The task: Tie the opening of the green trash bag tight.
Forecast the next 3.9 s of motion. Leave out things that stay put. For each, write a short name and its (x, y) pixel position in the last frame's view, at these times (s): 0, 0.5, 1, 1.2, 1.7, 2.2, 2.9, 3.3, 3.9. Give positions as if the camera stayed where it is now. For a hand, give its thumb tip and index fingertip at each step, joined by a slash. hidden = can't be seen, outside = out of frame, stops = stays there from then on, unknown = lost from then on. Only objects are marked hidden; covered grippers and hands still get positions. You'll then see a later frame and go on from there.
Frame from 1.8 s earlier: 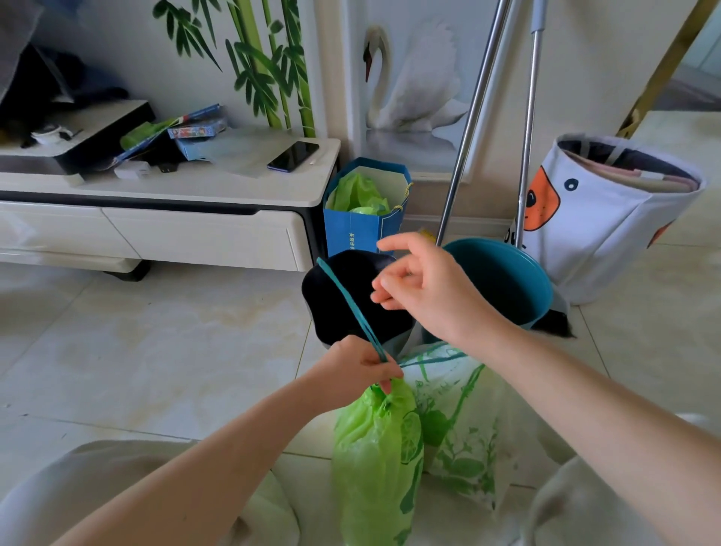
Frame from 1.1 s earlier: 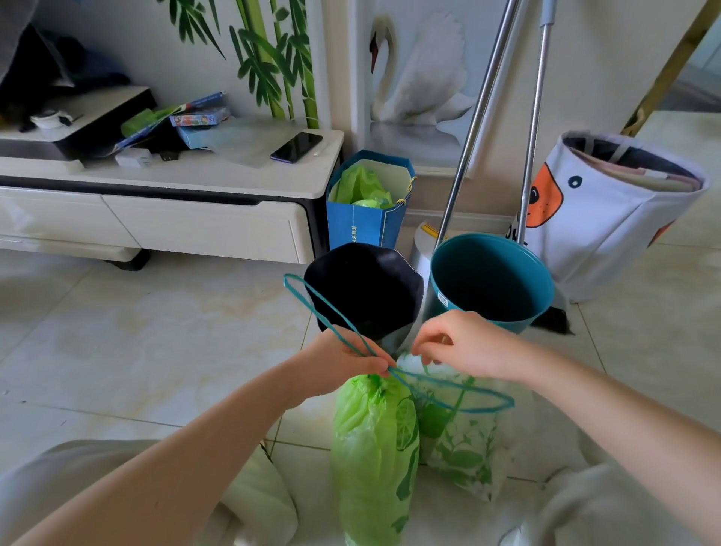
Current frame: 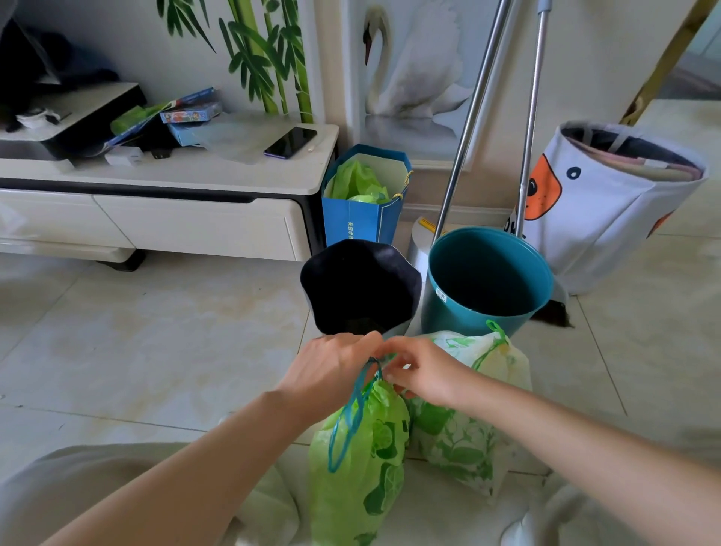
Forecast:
green trash bag with blue drawstring: (358, 462) (359, 454) (366, 463) (370, 462) (365, 463) (375, 474) (377, 441) (379, 440) (383, 435)
white trash bag with green print: (471, 422) (471, 422) (471, 422) (471, 422) (471, 422) (471, 422) (471, 422) (471, 422) (481, 411)
left hand: (371, 361)/(369, 356) (369, 359)/(366, 358) (346, 344)/(355, 350) (307, 323)/(316, 336) (278, 373)/(272, 387) (360, 293)/(364, 310) (382, 258)/(395, 262) (409, 265)/(416, 266) (418, 280)/(431, 279)
right hand: (381, 368)/(369, 360) (378, 352)/(396, 366) (435, 321)/(433, 349) (456, 307)/(434, 318) (489, 320)/(479, 326) (445, 288)/(442, 300) (464, 320)/(444, 317) (535, 332)/(544, 345) (494, 332)/(494, 341)

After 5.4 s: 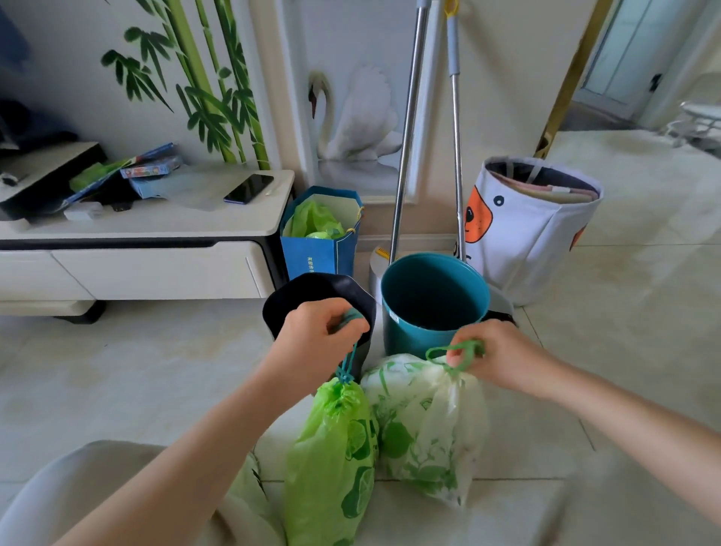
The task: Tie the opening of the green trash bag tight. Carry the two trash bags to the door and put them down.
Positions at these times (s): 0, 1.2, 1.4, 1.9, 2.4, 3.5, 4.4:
green trash bag with blue drawstring: (332, 464) (701, 382) outside outside hidden hidden hidden
white trash bag with green print: (428, 428) outside outside outside hidden hidden hidden
left hand: (361, 321)/(352, 338) outside outside outside unknown
right hand: (450, 360)/(455, 367) outside outside outside unknown

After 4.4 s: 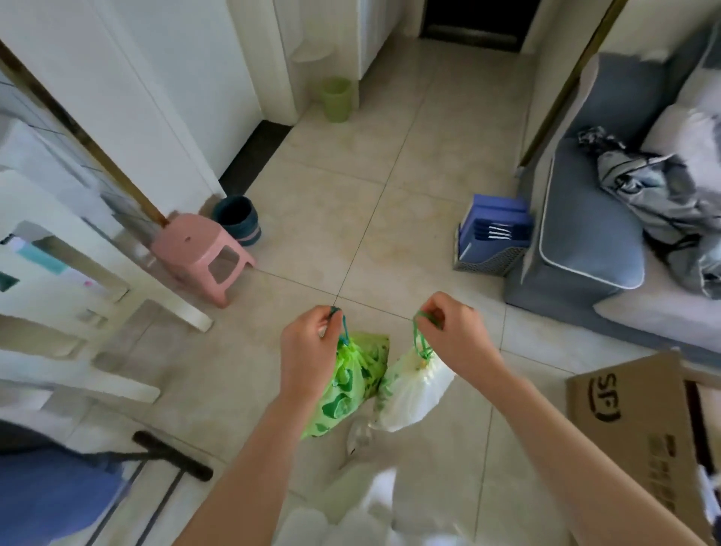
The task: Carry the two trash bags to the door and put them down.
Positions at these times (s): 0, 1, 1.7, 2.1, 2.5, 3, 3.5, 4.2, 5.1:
green trash bag with blue drawstring: (345, 385) (406, 91) (429, 3) outside outside outside outside outside outside
white trash bag with green print: (412, 390) (464, 82) outside outside outside outside outside outside outside
left hand: (336, 313)/(340, 318) (405, 44)/(407, 57) outside outside outside outside outside outside outside
right hand: (423, 318)/(424, 323) (464, 50)/(463, 54) outside outside outside outside outside outside outside

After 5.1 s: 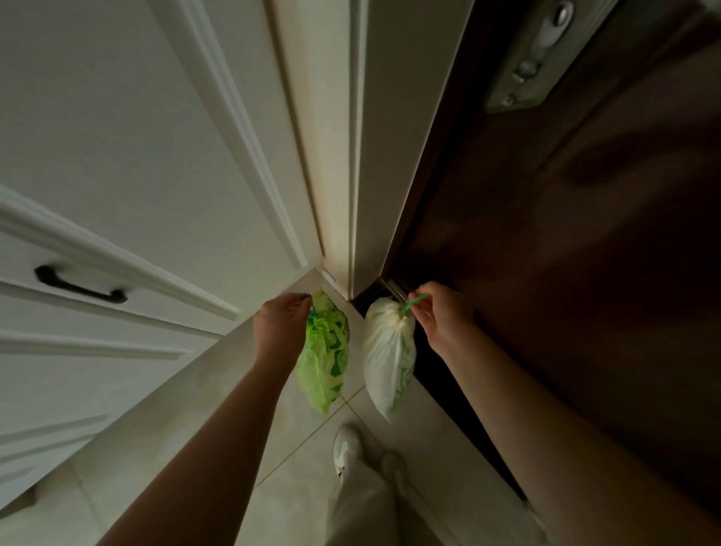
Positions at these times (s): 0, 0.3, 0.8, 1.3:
green trash bag with blue drawstring: (323, 355) (326, 322) (332, 317) (333, 320)
white trash bag with green print: (389, 355) (376, 313) (367, 310) (370, 313)
left hand: (306, 297)/(307, 295) (312, 279)/(312, 277) (329, 286)/(328, 284) (320, 304)/(313, 290)
right hand: (418, 290)/(413, 290) (403, 265)/(402, 266) (376, 282)/(379, 284) (390, 293)/(389, 285)

